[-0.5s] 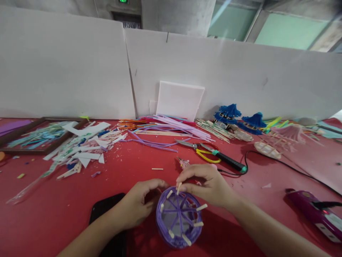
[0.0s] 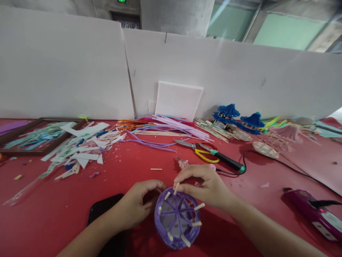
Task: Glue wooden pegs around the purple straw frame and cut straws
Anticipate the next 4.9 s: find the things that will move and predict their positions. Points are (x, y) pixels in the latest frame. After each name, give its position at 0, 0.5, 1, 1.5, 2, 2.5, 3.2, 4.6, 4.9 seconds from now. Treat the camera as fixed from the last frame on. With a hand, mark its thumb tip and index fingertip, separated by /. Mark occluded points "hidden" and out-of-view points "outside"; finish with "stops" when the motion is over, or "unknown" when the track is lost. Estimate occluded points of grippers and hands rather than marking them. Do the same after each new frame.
short wooden peg: (176, 188) (175, 190) (175, 190) (175, 191) (175, 191) (174, 191) (172, 193) stops
pink hot glue gun: (186, 166) (186, 166) (186, 166) (186, 166) (186, 166) (186, 166) (196, 174) (215, 182) (213, 185)
left hand: (162, 200)/(170, 199) (163, 199)/(170, 199) (166, 200)/(172, 201) (164, 201)/(173, 201) (163, 200)/(173, 202) (164, 200)/(176, 199) (165, 202)/(172, 198) (166, 193)/(171, 197) (165, 194)/(171, 196)
right hand: (176, 188)/(174, 186) (175, 191)/(172, 188) (175, 194)/(171, 190) (176, 193)/(173, 192) (176, 193)/(173, 192) (176, 191)/(173, 190) (207, 176)/(192, 160) (222, 187)/(218, 186) (217, 187)/(218, 188)

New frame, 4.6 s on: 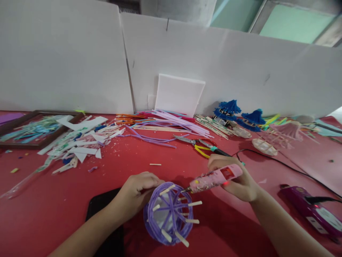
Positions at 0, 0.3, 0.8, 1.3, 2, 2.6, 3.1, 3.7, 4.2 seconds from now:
short wooden peg: (156, 164) (156, 164) (156, 164) (156, 164) (156, 164) (159, 167) (183, 178) (182, 183) (183, 187)
pink hot glue gun: (215, 178) (213, 181) (214, 179) (212, 166) (191, 164) (187, 159) stops
left hand: (165, 188)/(169, 192) (164, 190)/(170, 191) (164, 190)/(170, 192) (163, 188)/(168, 193) (166, 195)/(168, 193) (166, 198)/(171, 194) (168, 195)/(175, 191) stops
right hand: (221, 183)/(217, 183) (216, 183)/(217, 185) (218, 182)/(218, 185) (214, 172)/(209, 168) (182, 156)/(175, 154) (166, 170)/(159, 169) (183, 179)/(179, 179) (185, 185)/(183, 181) (185, 190)/(184, 187)

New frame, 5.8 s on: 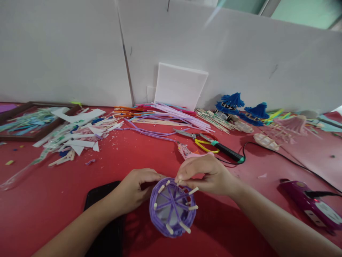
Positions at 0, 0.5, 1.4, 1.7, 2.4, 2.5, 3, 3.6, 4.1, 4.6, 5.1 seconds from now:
purple round straw frame: (172, 206) (169, 212) (169, 213) stops
short wooden peg: (179, 181) (182, 190) (183, 191) (182, 192) (182, 192) (182, 192) (182, 192) (182, 193) (182, 194) (181, 193) (181, 192)
left hand: (165, 187)/(175, 184) (167, 189)/(171, 193) (168, 190)/(171, 195) (170, 190)/(171, 196) (169, 190)/(170, 197) (168, 190)/(170, 198) (169, 190)/(168, 197) (168, 190)/(170, 198) (168, 191)/(172, 196) (167, 189)/(169, 197) (168, 189)/(166, 198)
right hand: (181, 187)/(180, 185) (178, 179)/(170, 177) (170, 188)/(168, 192) (169, 189)/(167, 191) (170, 189)/(166, 192) (170, 189)/(167, 191) (169, 187)/(166, 191) (185, 198)/(179, 196) (183, 197)/(178, 201) (182, 187)/(173, 187) (166, 194)/(158, 188)

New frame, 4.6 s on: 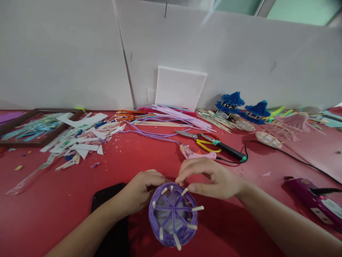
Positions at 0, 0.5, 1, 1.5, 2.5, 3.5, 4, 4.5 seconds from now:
purple round straw frame: (173, 214) (173, 214) (171, 212) (172, 213) (174, 199) (174, 204) stops
short wooden peg: (172, 188) (170, 188) (173, 185) (171, 187) (176, 174) (172, 179) stops
short wooden peg: (184, 192) (184, 191) (182, 191) (183, 191) (190, 178) (185, 178) stops
left hand: (171, 189)/(173, 197) (172, 189)/(170, 198) (174, 189)/(169, 199) (172, 190)/(169, 200) (160, 177)/(165, 169) (164, 175)/(167, 176) (164, 195)/(170, 193) (167, 192)/(169, 193)
right hand: (185, 187)/(177, 187) (170, 194)/(162, 188) (171, 186)/(170, 191) (172, 184)/(166, 184) (192, 160)/(183, 160) (195, 158)/(191, 165) (187, 167)/(181, 171) (187, 168)/(181, 171)

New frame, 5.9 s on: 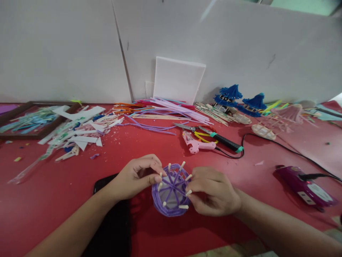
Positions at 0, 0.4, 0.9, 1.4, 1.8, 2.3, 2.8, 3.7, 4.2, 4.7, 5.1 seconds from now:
purple round straw frame: (172, 189) (171, 190) (172, 191) (170, 177) (170, 175) (169, 174) (168, 174) (169, 179) (168, 183) (166, 180) (160, 170)
short wooden peg: (169, 167) (170, 168) (169, 168) (167, 153) (166, 152) (165, 150) (165, 150) (162, 160) (158, 168) (156, 163) (151, 151)
short wooden peg: (182, 166) (182, 166) (182, 167) (176, 157) (175, 155) (175, 154) (174, 155) (173, 155) (167, 161) (163, 160) (161, 152)
left hand: (165, 178)/(166, 180) (165, 179)/(164, 180) (160, 174)/(162, 177) (160, 223)/(156, 143) (171, 204)/(155, 142) (170, 203)/(153, 141) (170, 203)/(156, 145) (164, 192)/(157, 146) (158, 187)/(161, 152) (138, 172)/(144, 151) (165, 195)/(138, 143)
right hand: (190, 193)/(186, 197) (188, 195)/(189, 200) (200, 214)/(191, 191) (189, 171)/(188, 175) (187, 201)/(190, 202) (179, 192)/(180, 194) (179, 193)/(179, 196) (188, 167)/(184, 168) (184, 169)/(177, 166) (182, 170)/(177, 175) (175, 180)/(172, 189)

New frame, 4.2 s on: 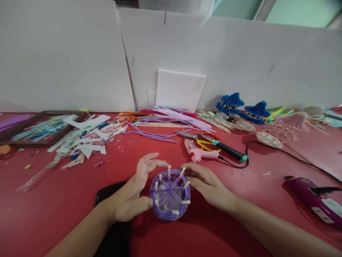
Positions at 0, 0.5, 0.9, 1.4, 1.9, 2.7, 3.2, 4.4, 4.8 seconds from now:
purple round straw frame: (170, 193) (168, 191) (162, 180) (163, 181) stops
short wooden peg: (160, 178) (158, 172) (153, 160) (149, 170) (149, 169) (148, 171) stops
short wooden peg: (169, 171) (165, 170) (163, 161) (158, 160) (160, 160) (159, 160) (159, 161) (159, 162) (158, 163)
left hand: (160, 199)/(163, 161) (140, 182)/(147, 160) (168, 207)/(141, 152) (171, 209)/(149, 159) (166, 194)/(150, 161) (168, 194)/(155, 164) stops
right hand: (187, 179)/(179, 176) (184, 180)/(179, 186) (177, 190)/(174, 200) (183, 193)/(175, 188) (179, 191)/(171, 190) (178, 198)/(168, 189) (178, 198)/(167, 192) (180, 194)/(172, 199) (180, 194)/(172, 198)

